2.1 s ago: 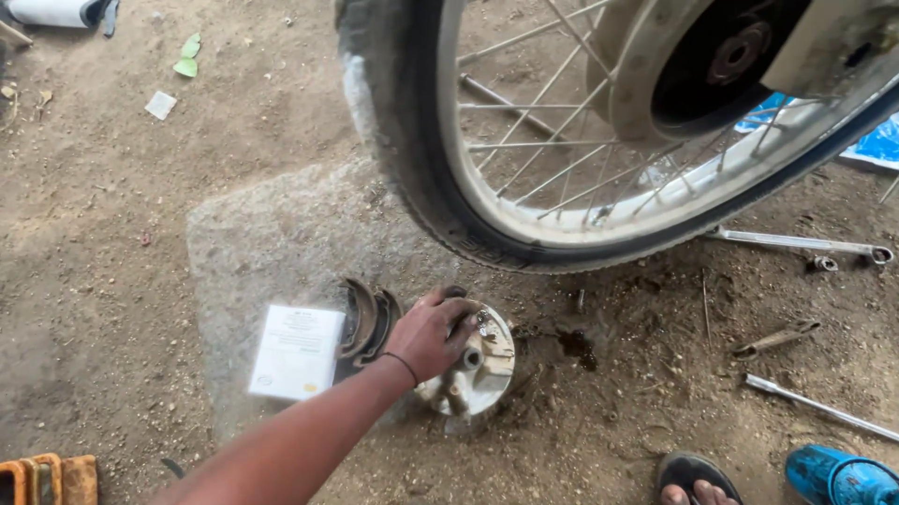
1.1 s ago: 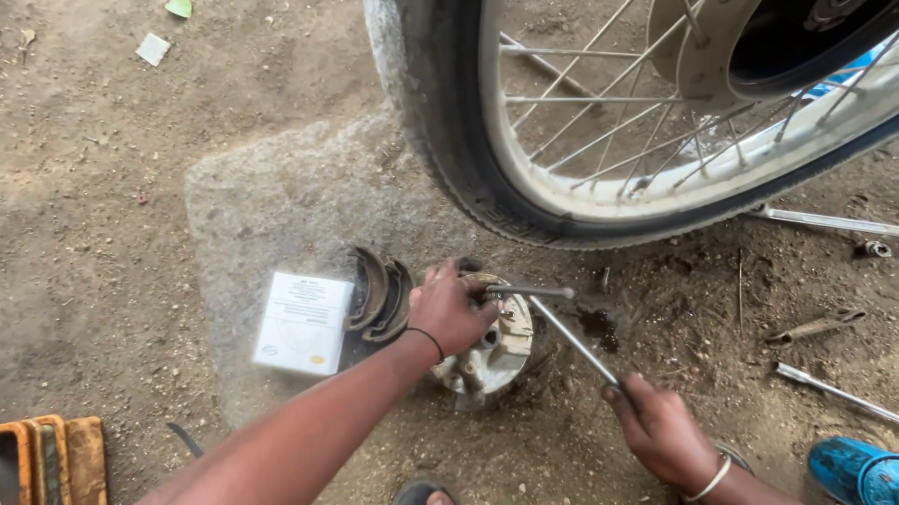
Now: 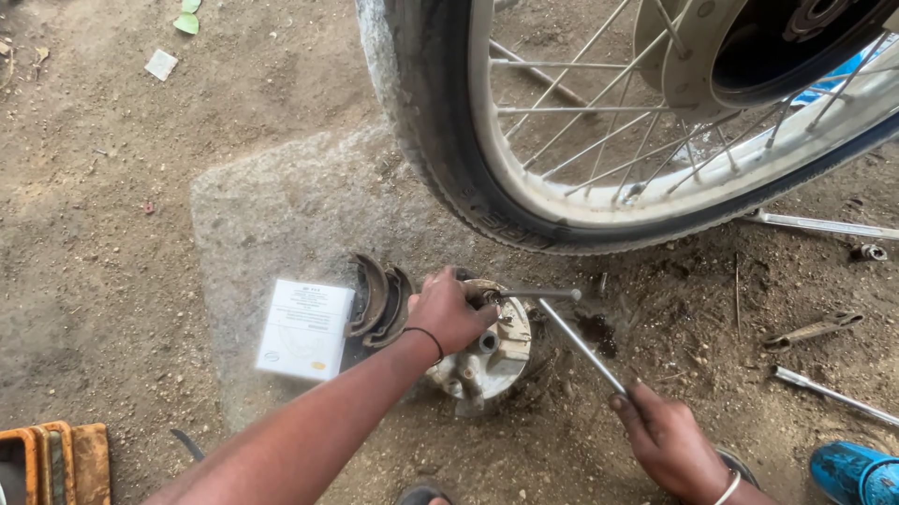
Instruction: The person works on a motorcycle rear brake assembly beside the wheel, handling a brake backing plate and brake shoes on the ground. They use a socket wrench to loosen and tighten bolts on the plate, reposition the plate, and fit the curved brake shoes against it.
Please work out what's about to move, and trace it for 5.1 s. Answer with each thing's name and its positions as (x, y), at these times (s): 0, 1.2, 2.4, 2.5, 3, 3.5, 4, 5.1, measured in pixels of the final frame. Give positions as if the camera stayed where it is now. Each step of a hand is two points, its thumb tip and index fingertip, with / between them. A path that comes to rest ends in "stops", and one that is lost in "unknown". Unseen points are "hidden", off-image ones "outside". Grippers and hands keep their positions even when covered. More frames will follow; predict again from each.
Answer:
left hand: (500, 316)/(481, 311) (496, 313)/(472, 317) (502, 320)/(470, 310) (503, 320)/(469, 307) (501, 319)/(500, 284) (495, 321)/(491, 296) (494, 321)/(494, 301) (485, 313)/(474, 288)
right hand: (619, 406)/(623, 418) (627, 401)/(623, 408) (617, 406)/(609, 412) (616, 400)/(612, 400) (624, 404)/(618, 409) (622, 405)/(619, 414) (622, 408)/(615, 416) (616, 394)/(608, 401)

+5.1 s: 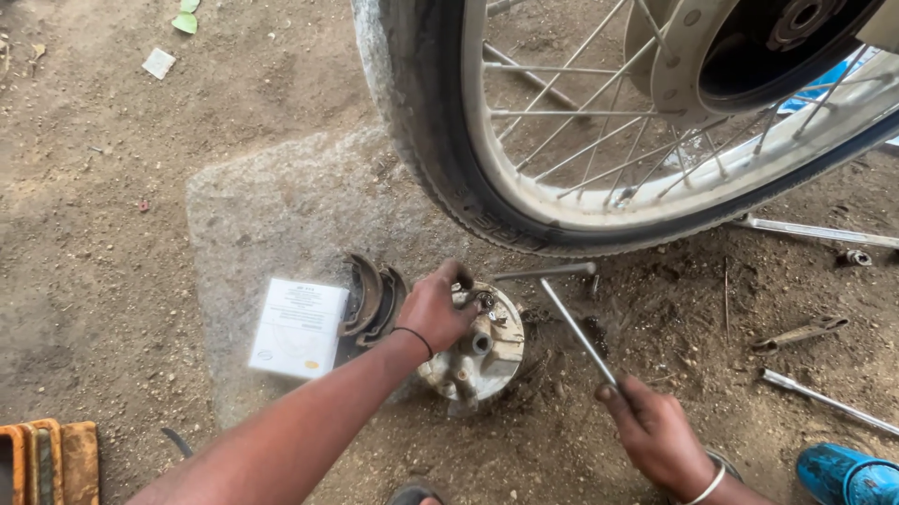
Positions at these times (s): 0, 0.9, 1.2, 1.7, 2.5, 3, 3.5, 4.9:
chrome T-handle socket wrench: (605, 372) (595, 377) (615, 372) (605, 384) (611, 399) (606, 394) (608, 402) (624, 390)
right hand: (603, 391)/(596, 398) (598, 394)/(594, 410) (613, 395)/(606, 398) (610, 409)/(601, 416) (611, 407)/(618, 423) (603, 407)/(619, 423) (608, 414)/(618, 422) (619, 399)/(621, 410)

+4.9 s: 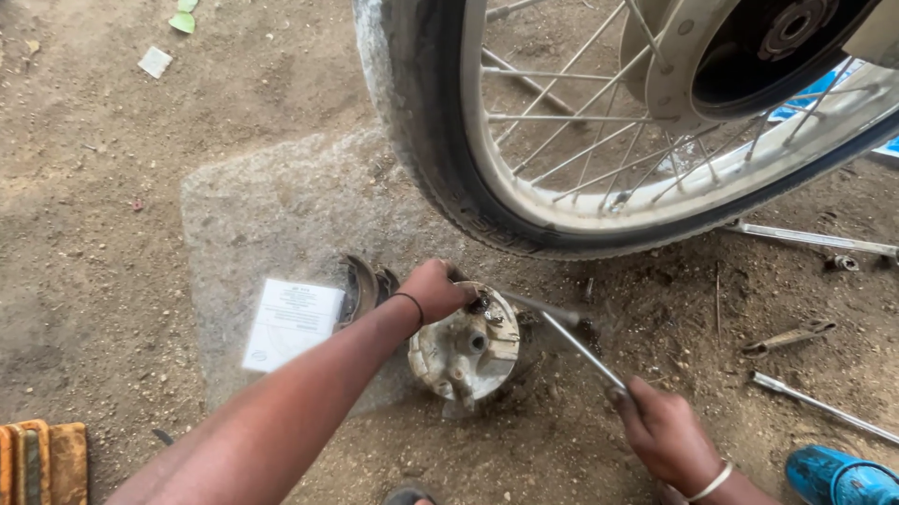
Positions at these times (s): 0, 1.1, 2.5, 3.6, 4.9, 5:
chrome T-handle socket wrench: (621, 387) (606, 378) (789, 355) (699, 315) stops
metal brake cam lever arm: hidden hidden (477, 284) (478, 263) (567, 331) (570, 338)
folded brown sandpaper strip: (788, 338) (788, 338) (788, 338) hidden (725, 317) (730, 314)
left hand: (474, 295)/(459, 289) (477, 303)/(458, 289) (487, 318)/(484, 298) (504, 305)/(501, 268) (558, 361)/(562, 350) (556, 354)/(563, 337)
right hand: (615, 396)/(618, 408) (601, 387)/(602, 407) (791, 336)/(770, 357) (749, 388)/(771, 379) (717, 326)/(739, 340) (721, 333)/(740, 355)

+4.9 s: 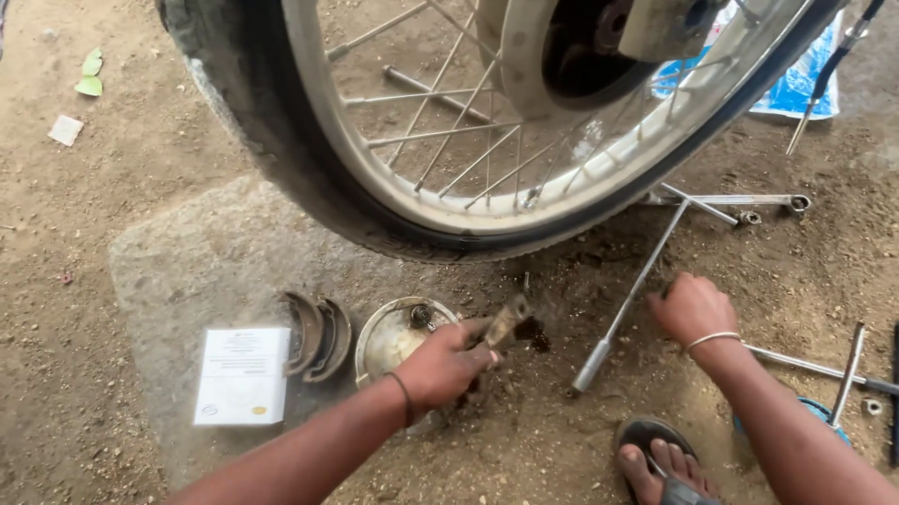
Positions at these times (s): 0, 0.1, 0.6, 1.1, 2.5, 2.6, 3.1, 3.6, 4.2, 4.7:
metal brake cam lever arm: (501, 327) (505, 333) (484, 327) stops
folded brown sandpaper strip: (664, 285) (667, 281) (606, 334) (516, 329) (510, 319) (496, 343) (495, 339) (494, 344) (507, 324) (511, 320)
left hand: (494, 357)/(502, 345) (491, 351)/(501, 333) (497, 330)/(487, 320) (486, 349)/(467, 341) (477, 349)/(464, 336) (475, 347)/(463, 334) (473, 343)/(462, 331) (475, 346)/(466, 338) stops
right hand: (652, 295)/(675, 304) (656, 301)/(678, 319) (594, 360)/(585, 324) (516, 359)/(512, 327) (522, 355)/(520, 349) (517, 360)/(504, 346) (520, 367)/(514, 350) (515, 372)/(507, 352) (521, 355)/(520, 349) (519, 353)/(525, 345)

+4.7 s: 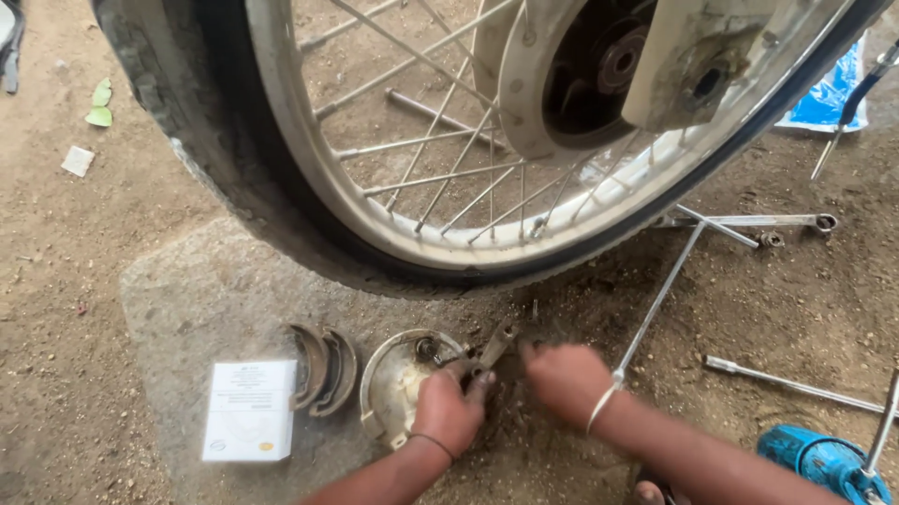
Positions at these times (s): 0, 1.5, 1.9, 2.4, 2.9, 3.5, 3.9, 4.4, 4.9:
metal brake cam lever arm: (493, 349) (481, 345) (479, 342) (481, 348) (482, 345) (493, 343) (479, 374) (421, 358) (398, 349)
folded brown sandpaper strip: (524, 344) (498, 365) (494, 358) (498, 371) (547, 337) hidden hidden hidden hidden
left hand: (487, 378)/(478, 366) (464, 387)/(473, 358) (468, 380)/(469, 369) (465, 386)/(469, 366) (478, 364)/(466, 356) (445, 342)/(451, 359) (439, 394)/(439, 379) (391, 369)/(389, 358) (368, 354)/(362, 348)
right hand: (533, 382)/(539, 372) (522, 390)/(509, 362) (515, 378)/(497, 358) (521, 381)/(507, 362) (573, 359)/(562, 338) (650, 363)/(660, 336) (519, 375)/(505, 361) (462, 361)/(453, 340) (438, 362)/(432, 344)

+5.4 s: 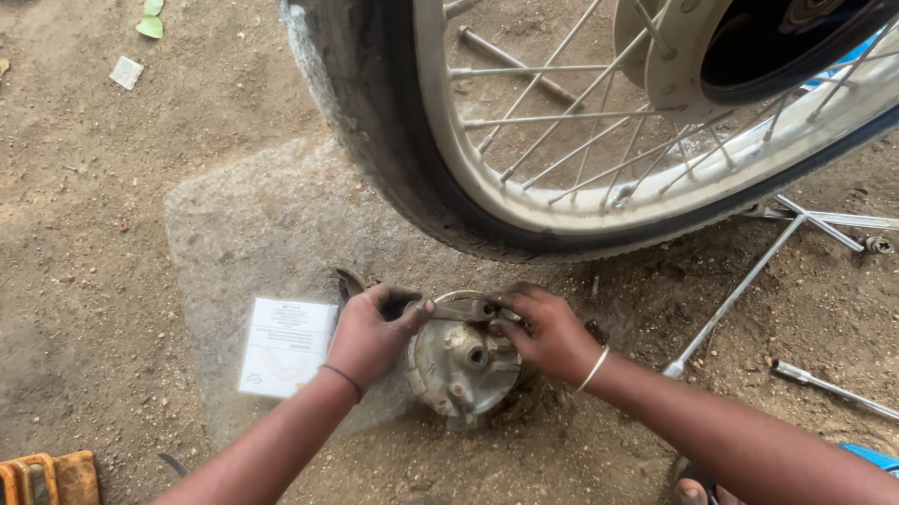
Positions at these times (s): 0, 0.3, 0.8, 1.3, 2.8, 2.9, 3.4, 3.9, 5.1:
round metal brake backing plate: (464, 356) (462, 357) (464, 355) (460, 361) (463, 383) stops
metal brake cam lever arm: (457, 309) (453, 308) (459, 292) (449, 310) (495, 317) (490, 324) (450, 347) (452, 335) (455, 315)
left hand: (431, 309)/(419, 304) (440, 311)/(422, 295) (445, 289)/(438, 254) (453, 320)/(445, 287) (445, 319)/(453, 306) (446, 327)/(465, 311) (452, 324)/(472, 319) (438, 340)/(448, 314) (465, 320)/(435, 299)
right hand: (499, 329)/(486, 305) (497, 333)/(489, 304) (494, 337)/(498, 308) (495, 337)/(487, 301) (535, 354)/(528, 336) (529, 358)/(524, 337) (496, 364)/(489, 331) (490, 368)/(488, 335) (488, 363)/(493, 339)

